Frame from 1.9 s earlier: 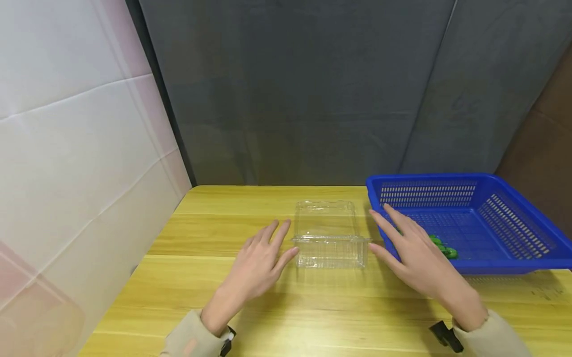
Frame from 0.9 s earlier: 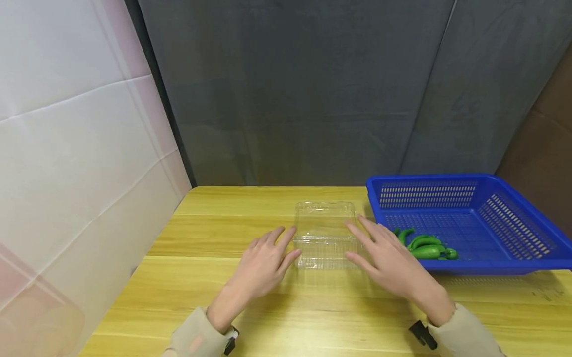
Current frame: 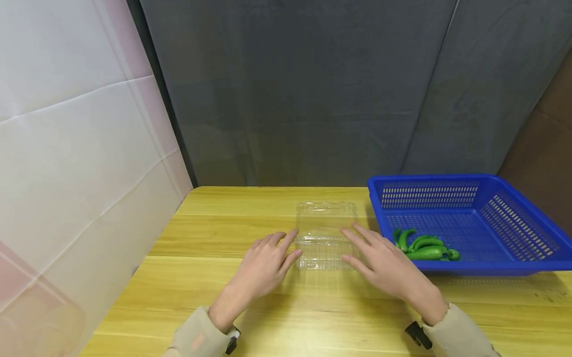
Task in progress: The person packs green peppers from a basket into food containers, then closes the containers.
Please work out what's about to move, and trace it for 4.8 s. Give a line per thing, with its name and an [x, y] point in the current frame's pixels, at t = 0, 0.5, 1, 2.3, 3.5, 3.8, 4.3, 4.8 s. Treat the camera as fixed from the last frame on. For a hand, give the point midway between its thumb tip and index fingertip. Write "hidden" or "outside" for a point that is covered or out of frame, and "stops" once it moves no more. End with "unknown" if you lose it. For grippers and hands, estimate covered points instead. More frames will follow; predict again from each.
clear plastic clamshell container: [328, 238] [327, 239] [326, 240] [324, 239] [319, 242] stops
left hand: [287, 241] [286, 243] [286, 245] [279, 245] [271, 247] stops
right hand: [330, 242] [332, 245] [334, 250] [335, 265] [332, 275] [332, 276] [331, 279] [329, 280]

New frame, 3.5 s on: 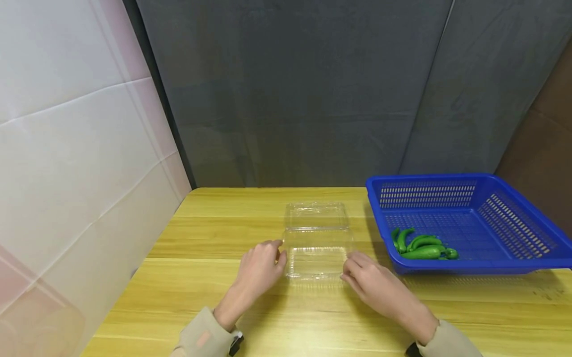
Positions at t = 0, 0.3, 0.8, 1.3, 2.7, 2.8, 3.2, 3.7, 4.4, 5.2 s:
right hand: [331, 275] [331, 276] [330, 280] [328, 281] [331, 264] [333, 260] [341, 243] [353, 233] [366, 229] [375, 231]

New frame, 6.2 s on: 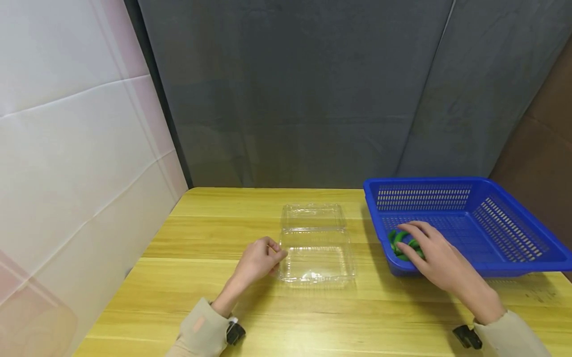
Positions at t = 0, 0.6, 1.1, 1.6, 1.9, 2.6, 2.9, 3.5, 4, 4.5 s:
right hand: [384, 235] [387, 234] [389, 232] [390, 231] [389, 232] [388, 241] [389, 242] [389, 247] [394, 254] [400, 258]

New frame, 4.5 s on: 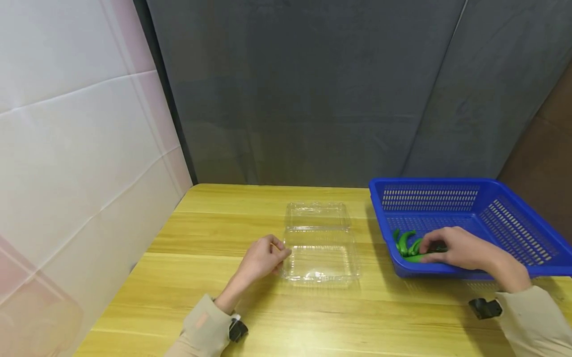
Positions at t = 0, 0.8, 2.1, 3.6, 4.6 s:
long green pepper: [421, 258] [420, 251] [420, 244] [419, 226] [404, 223]
right hand: [405, 259] [405, 248] [409, 240] [413, 222] [395, 220]

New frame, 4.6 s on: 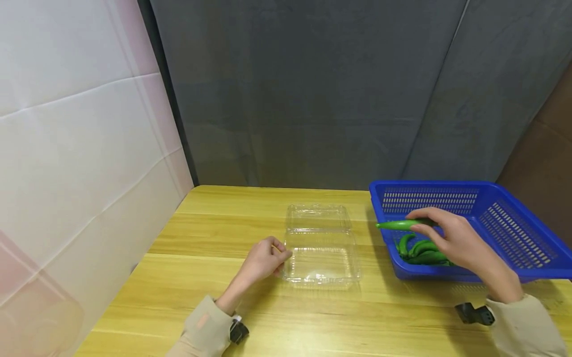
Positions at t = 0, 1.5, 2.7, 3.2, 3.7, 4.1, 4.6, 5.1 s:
long green pepper: [404, 225] [372, 226] [348, 228] [339, 232] [331, 235] [327, 238] [322, 245] [319, 252]
right hand: [395, 223] [361, 224] [340, 226] [330, 230] [322, 234] [318, 236] [312, 244] [308, 252]

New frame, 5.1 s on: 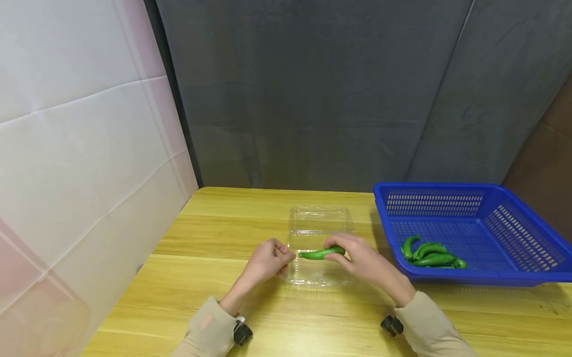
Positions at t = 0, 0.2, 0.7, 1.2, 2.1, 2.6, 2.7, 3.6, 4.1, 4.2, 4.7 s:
long green pepper: [323, 254] [322, 256] [319, 260] [318, 265] [316, 270] [316, 273] [316, 273] [317, 276] [317, 278] stops
right hand: [312, 253] [311, 255] [308, 260] [307, 265] [304, 270] [302, 275] [302, 275] [307, 279] stops

